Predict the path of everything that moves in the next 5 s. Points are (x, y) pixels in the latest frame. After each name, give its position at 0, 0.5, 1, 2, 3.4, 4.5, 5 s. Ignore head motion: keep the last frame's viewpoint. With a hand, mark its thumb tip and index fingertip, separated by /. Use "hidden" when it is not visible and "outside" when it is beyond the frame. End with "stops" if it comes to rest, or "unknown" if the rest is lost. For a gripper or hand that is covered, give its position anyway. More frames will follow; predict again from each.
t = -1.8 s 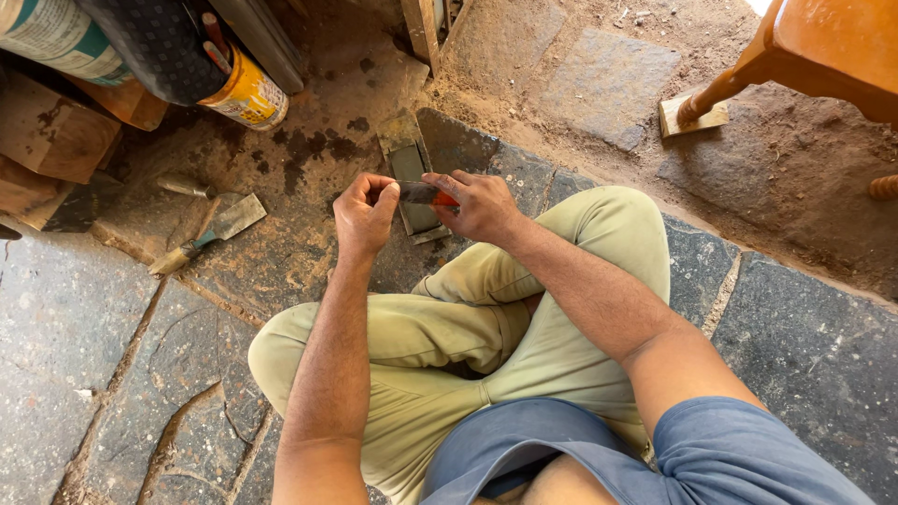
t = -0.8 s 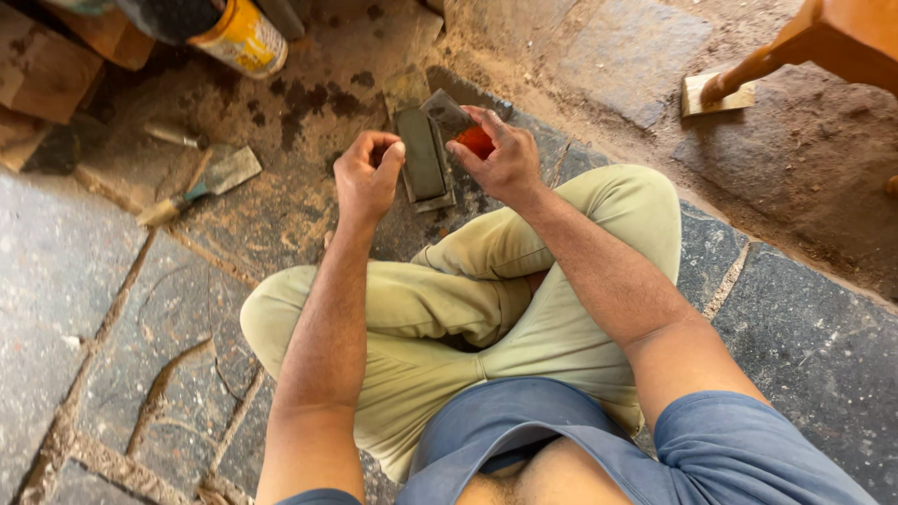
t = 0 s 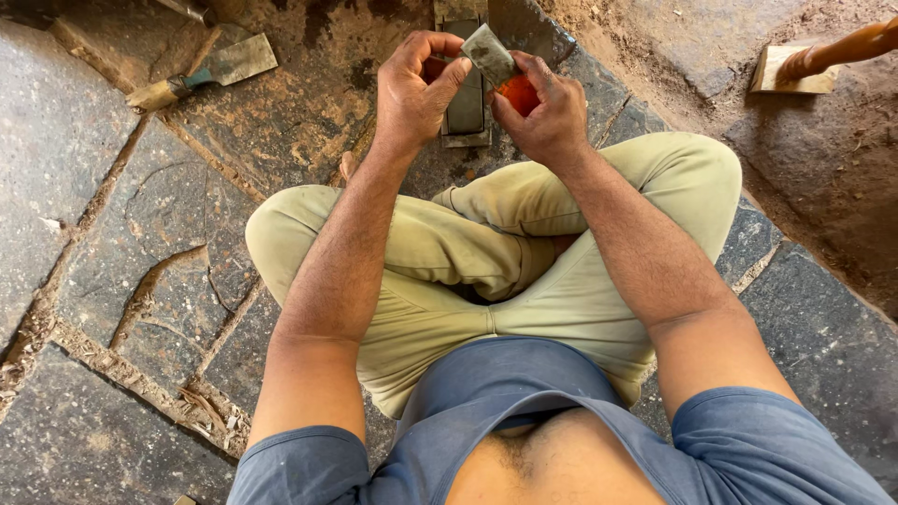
flat steel plane blade with orange end: (504, 73) (494, 93) (493, 95) (537, 54) (492, 103) (374, 19) (296, 96)
left hand: (463, 64)/(458, 53) (452, 62)/(447, 54) (443, 65)/(439, 57) (450, 70)/(449, 65) (499, 114)/(506, 60) (408, 45)/(398, 6) (253, 140)/(250, 117)
right hand: (494, 97)/(506, 56) (481, 113)/(492, 68) (474, 118)/(481, 73) (501, 80)/(519, 39) (544, 96)/(525, 80) (530, 87)/(518, 53) (503, 124)/(498, 105)

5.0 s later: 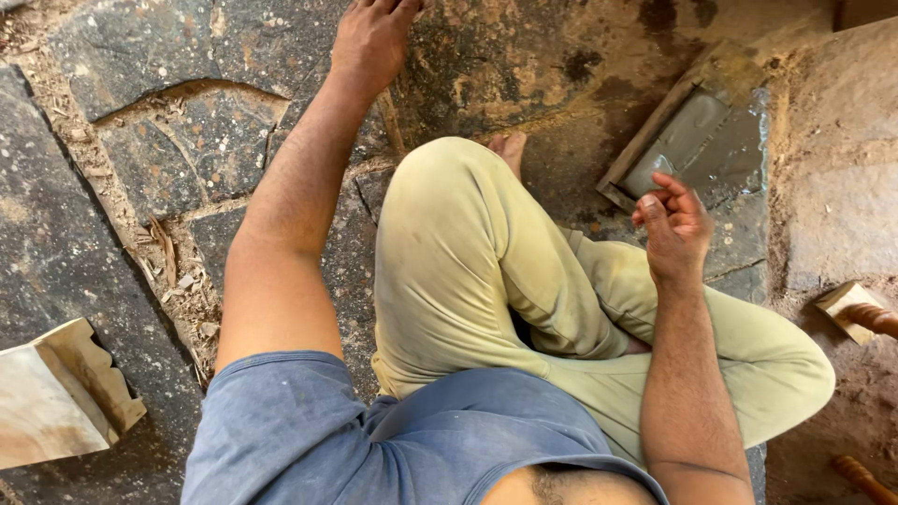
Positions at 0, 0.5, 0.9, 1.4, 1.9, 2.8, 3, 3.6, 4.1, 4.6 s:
flat steel plane blade with orange end: (539, 46) (418, 36) stops
wide chisel with blue neck and wooden handle: hidden hidden outside (574, 145) (653, 378) (787, 234) (740, 215) (760, 211) (778, 198) (781, 192)
right hand: (646, 200)/(654, 179) (627, 212)/(633, 193) (580, 204)/(584, 183) (562, 274)/(575, 214) (671, 456)/(818, 424) (713, 248)/(743, 206) (702, 239)/(712, 202) (770, 261)/(764, 230) (808, 237)/(810, 219) (824, 227)/(827, 214)

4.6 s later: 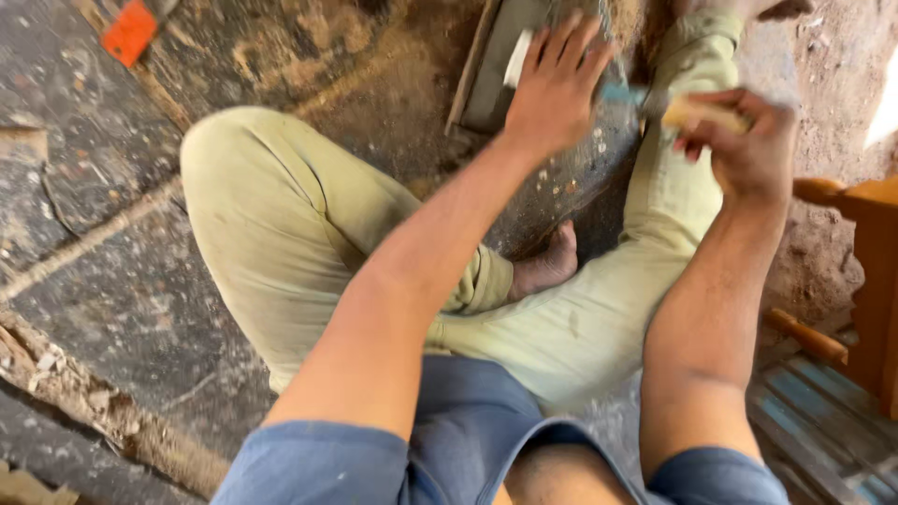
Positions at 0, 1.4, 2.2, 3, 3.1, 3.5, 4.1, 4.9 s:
wide chisel with blue neck and wooden handle: (617, 94) (608, 99) (588, 108) (562, 107) (571, 95) (566, 84) (628, 45) (632, 53)
left hand: (590, 78)/(608, 35) (573, 79)/(605, 31) (567, 85)/(599, 31) (545, 91)/(578, 38) (552, 83)/(587, 31) (546, 86)/(576, 38) (597, 71)/(606, 19) (601, 66)/(621, 9)
right hand: (691, 111)/(693, 95) (686, 114)/(685, 98) (650, 125)/(656, 105) (627, 129)/(632, 109) (637, 114)/(642, 96) (634, 105)/(638, 92) (695, 95)/(703, 81) (704, 92)/(712, 75)

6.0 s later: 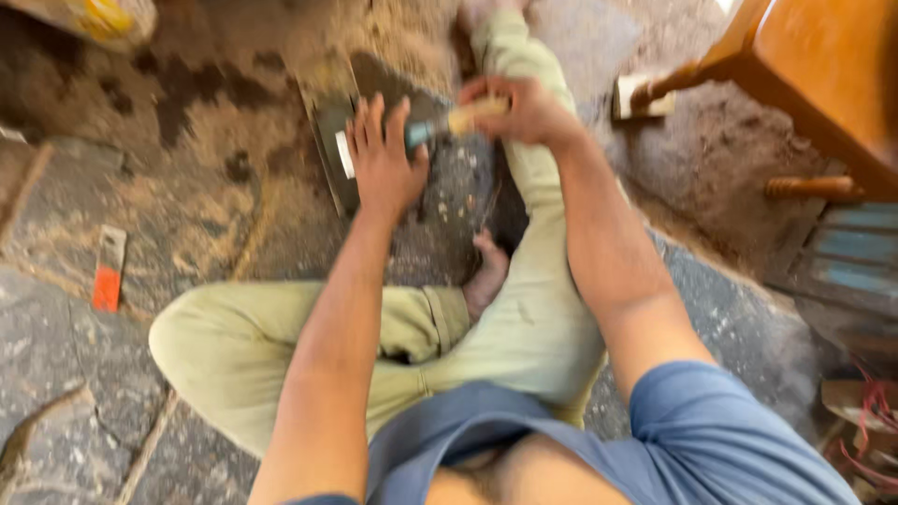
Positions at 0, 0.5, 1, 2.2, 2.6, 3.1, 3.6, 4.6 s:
wide chisel with blue neck and wooden handle: (420, 133) (408, 107) (407, 104) (400, 143) (404, 142) (403, 140) (403, 138) (411, 162)
left hand: (417, 144)/(400, 97) (416, 130)/(386, 73) (408, 128)/(388, 74) (511, 178)/(498, 122) outside outside outside (403, 169)/(401, 131)
right hand: (472, 122)/(461, 97) (467, 100)/(461, 74) (467, 103)/(462, 85) (454, 111)/(452, 94) (460, 110)/(461, 110) (457, 107)/(458, 105) (459, 110)/(459, 105) (464, 182)/(460, 154)

